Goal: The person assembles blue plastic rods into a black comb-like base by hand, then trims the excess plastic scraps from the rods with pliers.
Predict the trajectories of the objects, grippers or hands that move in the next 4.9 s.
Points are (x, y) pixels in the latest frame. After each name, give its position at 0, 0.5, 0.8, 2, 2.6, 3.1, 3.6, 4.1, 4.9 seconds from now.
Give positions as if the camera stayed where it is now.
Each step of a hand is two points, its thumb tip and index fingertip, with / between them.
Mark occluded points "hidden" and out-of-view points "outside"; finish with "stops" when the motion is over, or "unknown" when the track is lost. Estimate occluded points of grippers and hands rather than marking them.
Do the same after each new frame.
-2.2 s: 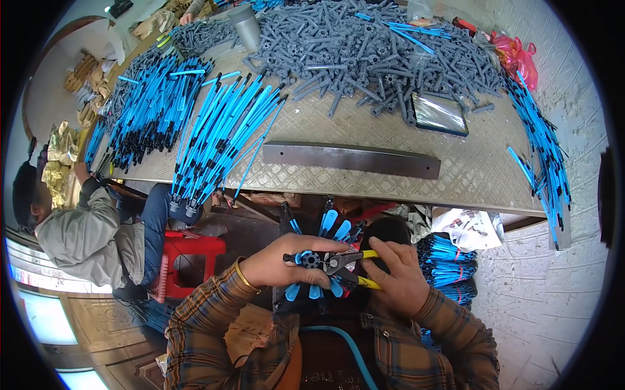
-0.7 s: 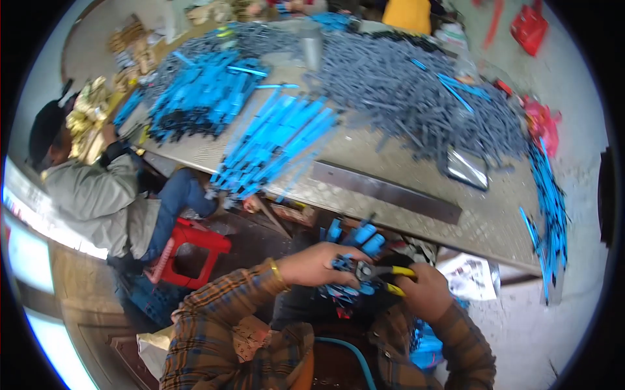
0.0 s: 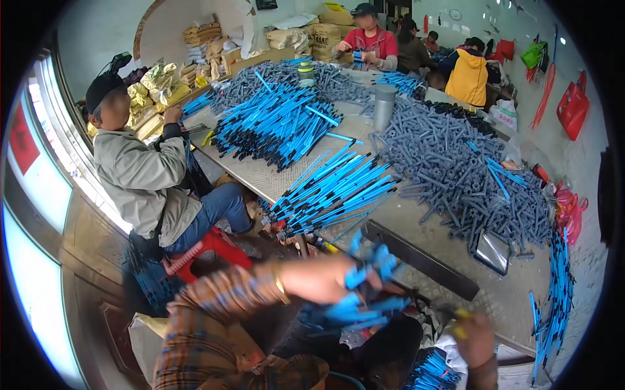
yellow-handled pliers: (447, 315) (499, 302) (497, 297) (503, 305) stops
blue rod assembly with round hub: (359, 288) (329, 156) (310, 131) hidden hidden hidden hidden hidden hidden
bunch of loose blue rods with black tips: hidden hidden hidden hidden hidden hidden (455, 266) (450, 277) (410, 325)
left hand: (363, 311)/(383, 287) (354, 149)/(335, 143) (346, 112)/(331, 110) (271, 209)/(263, 195) (354, 266)/(358, 259) (364, 279)/(366, 268) (423, 264)/(430, 256) (441, 262)/(445, 252) (426, 311)/(434, 304)
right hand: (453, 332)/(460, 325) (492, 327)/(500, 320) (495, 314)/(503, 306) (526, 315)/(533, 315) (528, 337)/(540, 328) unknown

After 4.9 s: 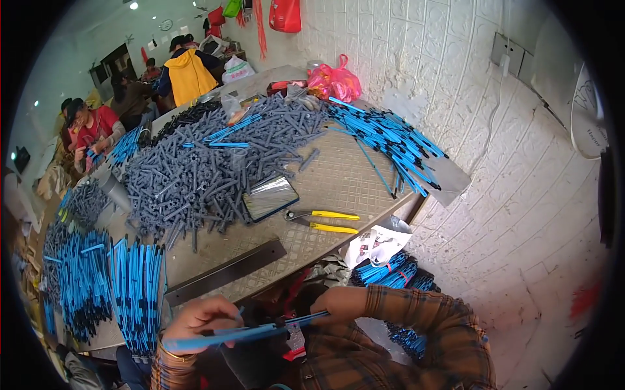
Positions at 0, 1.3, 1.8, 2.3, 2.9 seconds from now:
bunch of loose blue rods with black tips: (256, 330) (247, 316) (242, 296) (252, 290) (228, 299)
left hand: (231, 325)/(231, 314) (246, 314)/(262, 301) (235, 281)/(242, 259) (239, 286)/(240, 277) (214, 296)/(214, 285)
right hand: (313, 323)/(318, 315) (407, 182)/(414, 184) (414, 238)/(418, 263) (345, 312)/(352, 328) (359, 273)/(358, 249)

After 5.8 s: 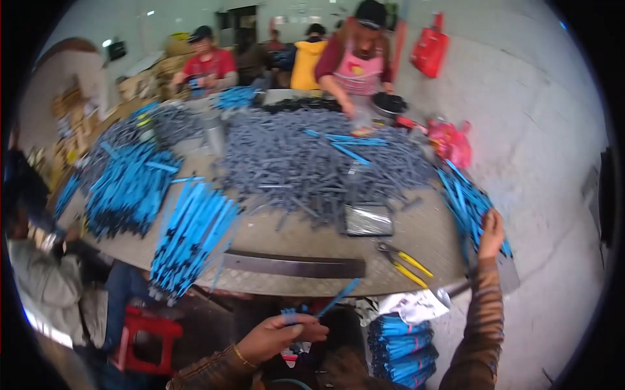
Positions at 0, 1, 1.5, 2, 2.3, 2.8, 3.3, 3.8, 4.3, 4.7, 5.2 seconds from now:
bunch of loose blue rods with black tips: (295, 318) (281, 345) (278, 301) (305, 282) (294, 287) (277, 290) (282, 293) (294, 290) (301, 316) (279, 325) (292, 330)
left hand: (302, 334)/(320, 325) (286, 360)/(303, 358) (282, 290)/(290, 268) (291, 276)/(301, 264) (277, 279)/(286, 274) (261, 280)/(271, 278) (286, 289)/(283, 281) (289, 289)/(287, 278) (289, 319)/(297, 311) (280, 342)/(295, 342) (293, 343)/(312, 330)
right hand: (485, 214)/(484, 209) (453, 227)/(457, 229) (406, 269)/(396, 273) (374, 322)/(366, 315) (370, 326)/(366, 319) (353, 343)/(353, 332) (345, 358)/(340, 346) (370, 336)/(379, 322) (459, 234)/(468, 225) (476, 224)/(479, 228) (462, 229)/(468, 226)

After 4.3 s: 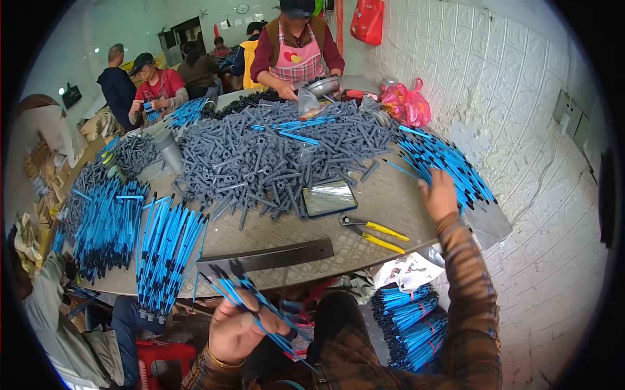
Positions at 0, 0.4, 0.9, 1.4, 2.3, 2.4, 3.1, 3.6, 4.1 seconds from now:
bunch of loose blue rods with black tips: (254, 307) (245, 321) (259, 324) (255, 322) (258, 315) (258, 313) (263, 307) (246, 269) (251, 281)
left hand: (244, 312)/(249, 303) (251, 338)/(266, 335) (263, 336)/(280, 320) (261, 329)/(275, 312) (264, 318)/(273, 296) (264, 319)/(272, 296) (264, 306)/(273, 286) (242, 258)/(240, 248) (233, 284)/(236, 276)
right hand: (418, 189)/(426, 178) (438, 175)/(444, 178) (423, 183)/(429, 179) (415, 186)/(425, 188) (410, 172)/(422, 180) (411, 166)/(422, 174) (403, 170)/(413, 177) (341, 316)/(347, 303) (338, 315)/(333, 304)

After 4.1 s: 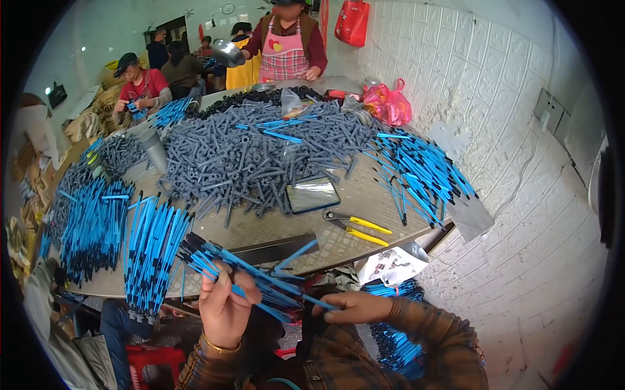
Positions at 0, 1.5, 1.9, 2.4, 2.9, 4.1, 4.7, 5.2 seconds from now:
bunch of loose blue rods with black tips: (239, 276) (272, 275) (229, 281) (211, 182) (170, 187) (172, 195) (165, 198) (162, 214)
small red and black box: (337, 95) (337, 95) (337, 95) (337, 95) (344, 97) (346, 111) (347, 106) hidden
left hand: (221, 278)/(225, 271) (269, 263)/(271, 250) (251, 280)/(237, 261) (204, 175)/(196, 170) (164, 183)/(161, 188) (166, 189)/(159, 193) (162, 193)/(154, 198) (153, 215)/(152, 215)
right hand: (327, 309)/(320, 299) (322, 250)/(322, 251) (275, 294)/(262, 274) (295, 109)/(283, 111) (336, 106)/(335, 101) (351, 120)/(345, 120) (326, 114)/(331, 115) (329, 100)/(330, 100)

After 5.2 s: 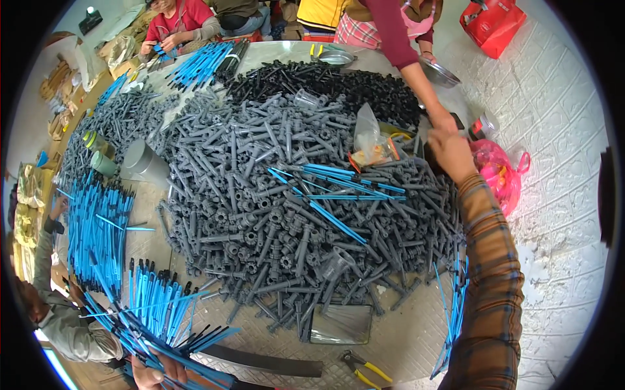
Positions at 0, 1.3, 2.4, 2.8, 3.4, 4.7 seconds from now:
bunch of loose blue rods with black tips: (161, 349) outside (219, 380) (217, 368) (228, 373) outside
left hand: (154, 365)/(151, 345) outside (214, 387)/(209, 382) (211, 373)/(207, 371) (231, 376)/(221, 372) outside
right hand: (427, 146)/(428, 143) outside outside (257, 382)/(256, 377) outside/(263, 383) outside

